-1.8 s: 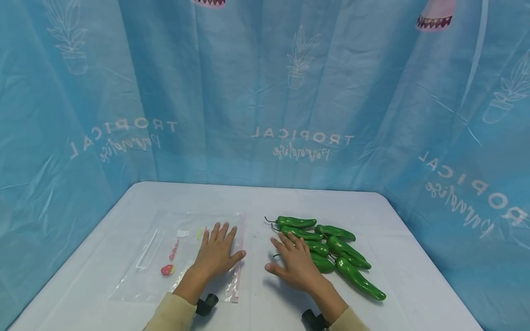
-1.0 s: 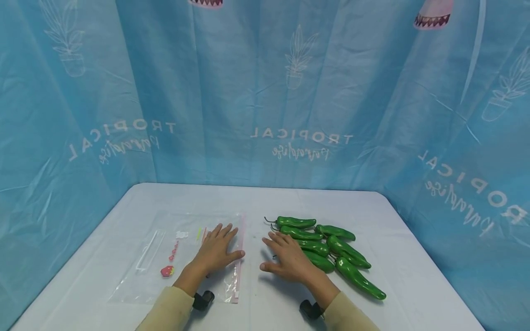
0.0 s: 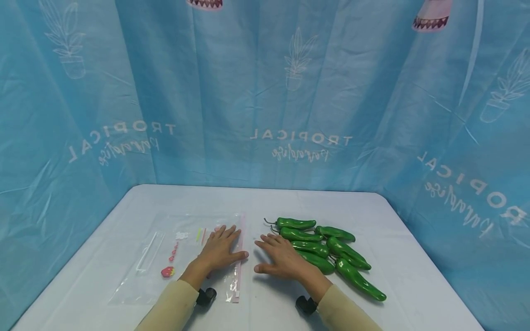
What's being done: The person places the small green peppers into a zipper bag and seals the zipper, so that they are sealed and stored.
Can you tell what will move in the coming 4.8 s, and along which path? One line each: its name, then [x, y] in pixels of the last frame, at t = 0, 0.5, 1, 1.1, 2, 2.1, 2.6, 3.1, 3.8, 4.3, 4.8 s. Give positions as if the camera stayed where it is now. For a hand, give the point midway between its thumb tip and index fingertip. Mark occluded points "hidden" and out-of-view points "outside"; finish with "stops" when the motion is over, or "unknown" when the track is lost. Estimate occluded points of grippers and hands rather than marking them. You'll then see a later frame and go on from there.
left hand: [238, 241] [236, 242] [233, 242] [232, 243] [229, 242] stops

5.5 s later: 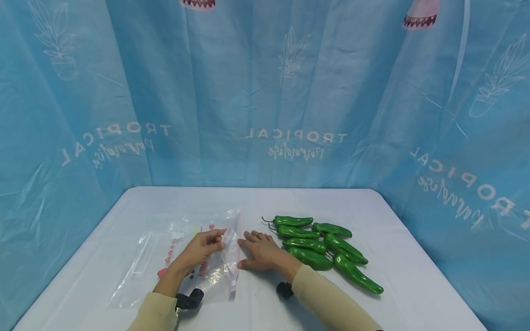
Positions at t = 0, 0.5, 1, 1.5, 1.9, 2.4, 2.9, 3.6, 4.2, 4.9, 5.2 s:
left hand: [221, 237] [220, 235] [217, 233] [215, 230] [212, 229] [209, 229] [207, 229] [209, 228] [212, 226] [215, 221] [215, 219]

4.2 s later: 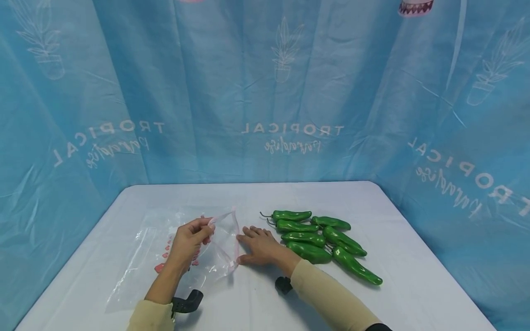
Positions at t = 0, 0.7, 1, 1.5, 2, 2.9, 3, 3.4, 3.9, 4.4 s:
clear zipper bag: [178, 256] [184, 252] [185, 251] [188, 249] stops
left hand: [209, 223] [212, 218] [212, 217] [211, 212] [207, 208] [205, 205] stops
right hand: [232, 247] [236, 237] [238, 234] [252, 231] [271, 234] [301, 246] [302, 246] [301, 249] [302, 257] [304, 260]

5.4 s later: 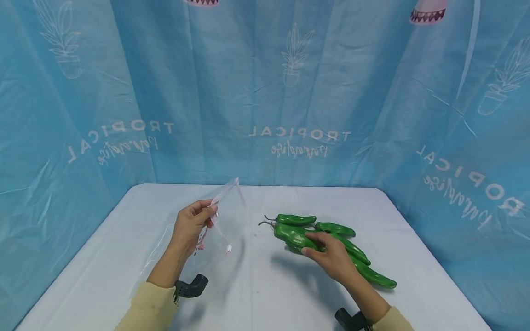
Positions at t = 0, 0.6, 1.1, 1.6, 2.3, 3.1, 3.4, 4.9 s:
clear zipper bag: [195, 246] [196, 246] [197, 245] [197, 245] [198, 245] [200, 243] [202, 244] [211, 242]
green pepper: [296, 238] [280, 227] [267, 221] [257, 216] [247, 213] [245, 214] [233, 223] [211, 230]
right hand: [297, 241] [282, 230] [267, 223] [258, 217] [249, 211] [240, 211] [240, 211] [292, 230]

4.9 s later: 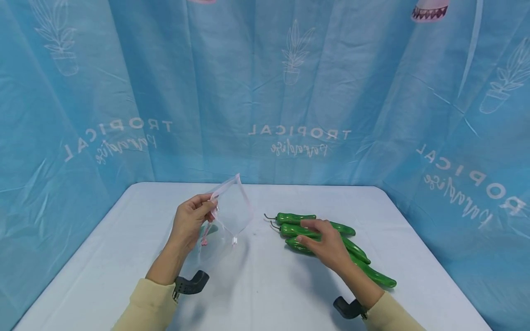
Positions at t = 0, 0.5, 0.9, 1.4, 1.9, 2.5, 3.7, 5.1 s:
long green pepper: [374, 275] [374, 275] [374, 275] [374, 275] [374, 275] [374, 275] [372, 275] [371, 265]
right hand: [292, 230] [311, 237] [324, 242] [341, 250] [356, 256] [363, 264] [368, 274] [365, 259]

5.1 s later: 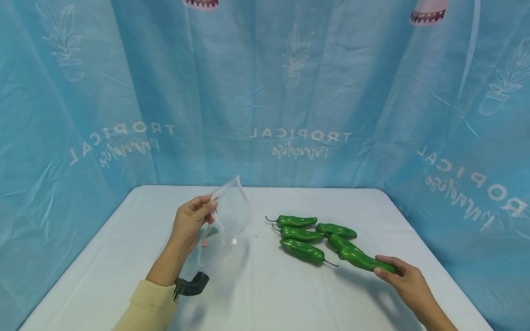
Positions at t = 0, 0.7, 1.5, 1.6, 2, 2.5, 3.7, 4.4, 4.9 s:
long green pepper: [365, 262] [332, 244] [301, 227] [297, 225] [283, 221] [268, 218] [247, 216] [239, 221] [229, 232]
right hand: [366, 261] [334, 244] [302, 228] [299, 226] [285, 221] [270, 217] [249, 213] [240, 216] [245, 215]

